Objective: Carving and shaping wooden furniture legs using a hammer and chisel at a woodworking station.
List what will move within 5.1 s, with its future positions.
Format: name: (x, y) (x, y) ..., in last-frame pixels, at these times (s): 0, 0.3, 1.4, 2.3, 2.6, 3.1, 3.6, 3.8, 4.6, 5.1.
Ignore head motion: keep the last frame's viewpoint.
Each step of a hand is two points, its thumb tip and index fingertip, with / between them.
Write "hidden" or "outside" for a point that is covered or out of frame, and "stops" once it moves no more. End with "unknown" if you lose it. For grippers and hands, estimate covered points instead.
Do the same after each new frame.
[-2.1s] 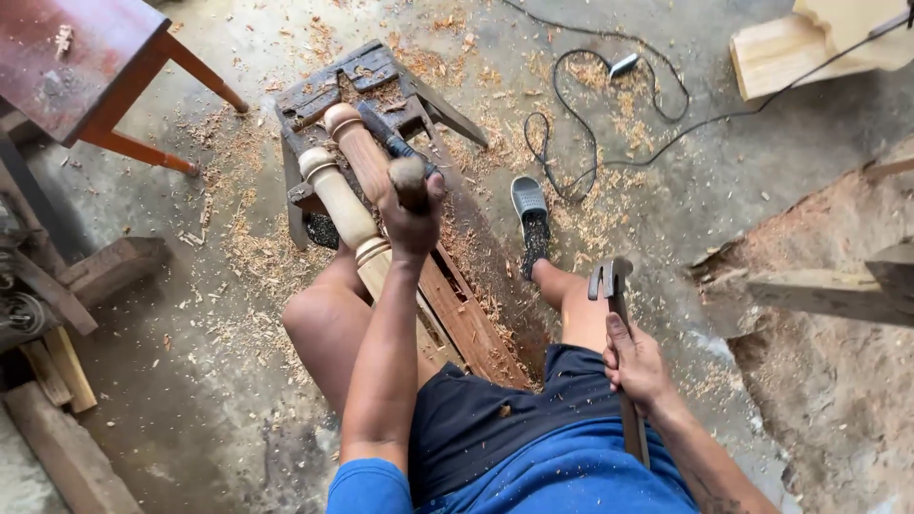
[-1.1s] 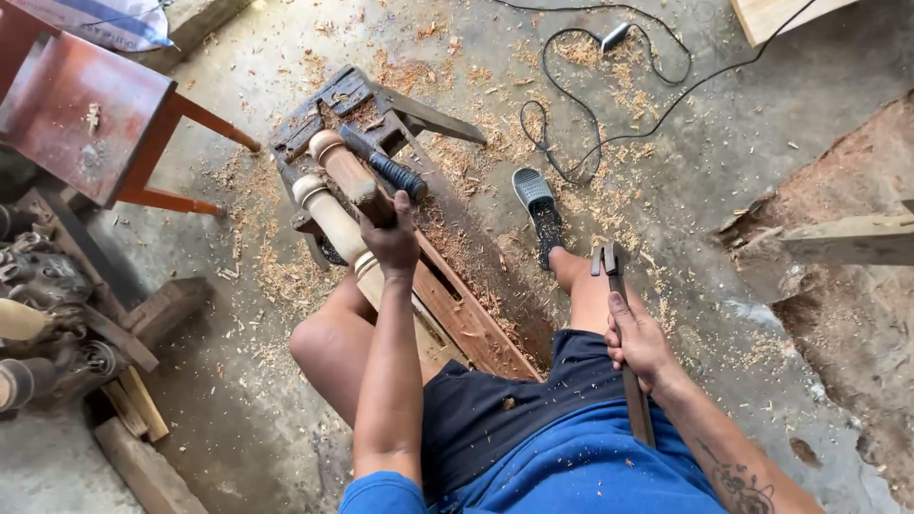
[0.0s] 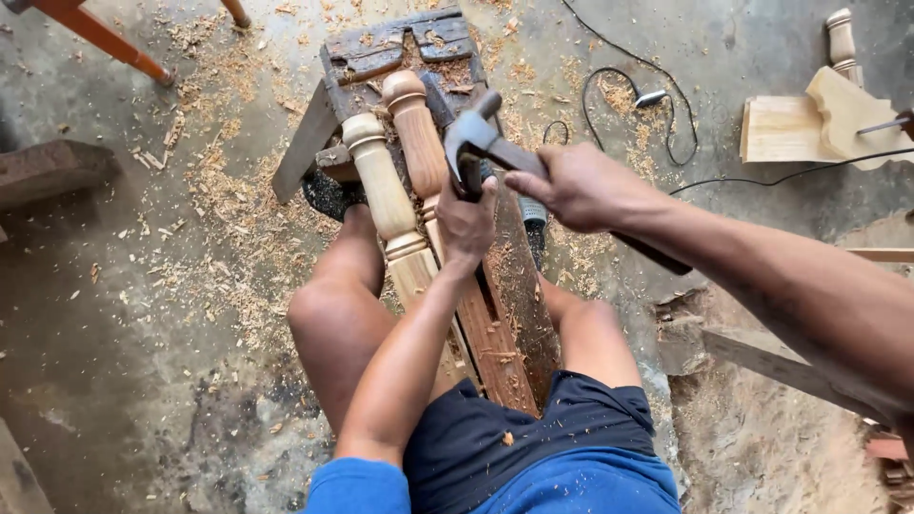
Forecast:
claw hammer with wooden handle: (550, 178) (549, 187) (563, 185) (552, 174) (554, 173) (553, 118) (654, 276) (669, 362) (712, 362) (563, 315)
chisel with wooden handle: (467, 207) (473, 211) (506, 263) (463, 192) (464, 193) (477, 196) (513, 319) (495, 293) (476, 254) (466, 264)
left hand: (489, 172)/(473, 171) (498, 178)/(485, 178) (531, 256)/(534, 257) (487, 168)/(481, 170) (489, 162)/(487, 177) (502, 179)/(495, 200) (575, 319)/(555, 320) (555, 281)/(533, 288) (514, 236)/(498, 252) (499, 240)/(496, 226)
right hand: (506, 176)/(542, 182) (498, 174)/(542, 176) (525, 193)/(549, 200) (504, 174)/(543, 178) (506, 166)/(540, 163) (499, 125)/(527, 128) (630, 272)/(632, 292) (658, 344)/(646, 360) (692, 391)/(682, 370) (551, 333)/(568, 295)

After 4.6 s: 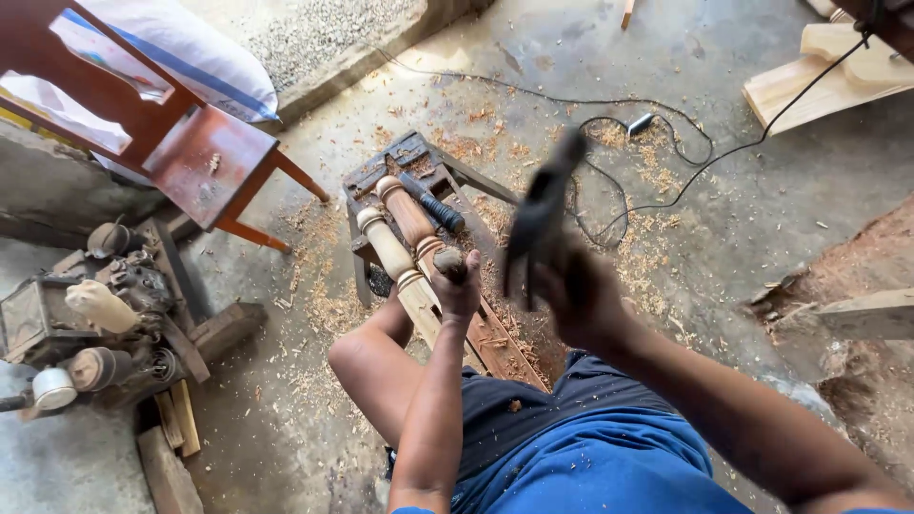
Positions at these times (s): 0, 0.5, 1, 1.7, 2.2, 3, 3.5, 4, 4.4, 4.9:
claw hammer with wooden handle: (554, 250) (505, 285) (629, 334) (634, 360) (625, 368) (603, 364) (553, 360) (559, 370) (567, 401) (561, 356)
chisel with wooden handle: (454, 274) (458, 289) (480, 326) (453, 332) (490, 362) (487, 340) (477, 334) (483, 339) (478, 336) (394, 259)
left hand: (477, 252)/(473, 269) (474, 262)/(473, 255) (500, 299)/(492, 306) (488, 312)/(468, 318) (518, 371)/(505, 360) (522, 362)/(520, 350) (504, 343)/(503, 331) (506, 345)/(511, 333) (508, 356)/(509, 337) (417, 233)/(413, 241)
right hand: (540, 273)/(547, 268) (493, 297)/(510, 272) (611, 320)/(607, 332) (619, 344)/(610, 355) (607, 349)/(595, 348) (582, 349)/(586, 367) (566, 364)/(564, 360) (559, 375)/(558, 362) (565, 405)/(569, 391) (550, 362)/(559, 348)

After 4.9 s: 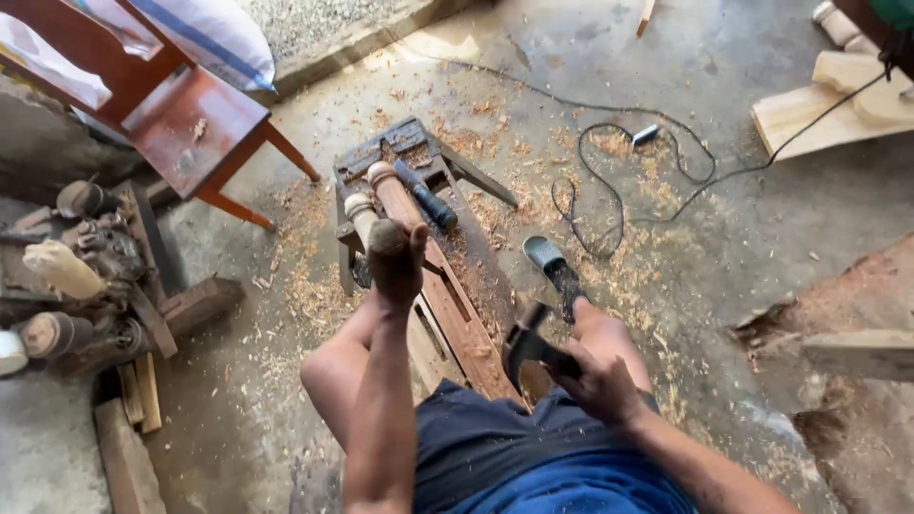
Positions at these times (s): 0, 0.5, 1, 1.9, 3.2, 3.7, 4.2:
claw hammer with wooden handle: (561, 364) (577, 355) (501, 279) (669, 341) (605, 366) (644, 395) (658, 415)
chisel with wooden handle: (397, 254) (422, 250) (444, 270) (384, 229) (639, 430) (670, 394) (681, 420)
left hand: (422, 228)/(417, 236) (447, 230)/(435, 237) (469, 255)/(460, 252) (390, 199)/(392, 209) (630, 447)/(665, 454) (241, 464)/(210, 420) (445, 344)/(436, 324)
right hand: (550, 369)/(560, 356) (562, 365)/(575, 352) (493, 290)/(514, 281) (657, 308)/(660, 337) (627, 381)/(624, 373) (657, 357)/(624, 356) (668, 372)/(643, 379)

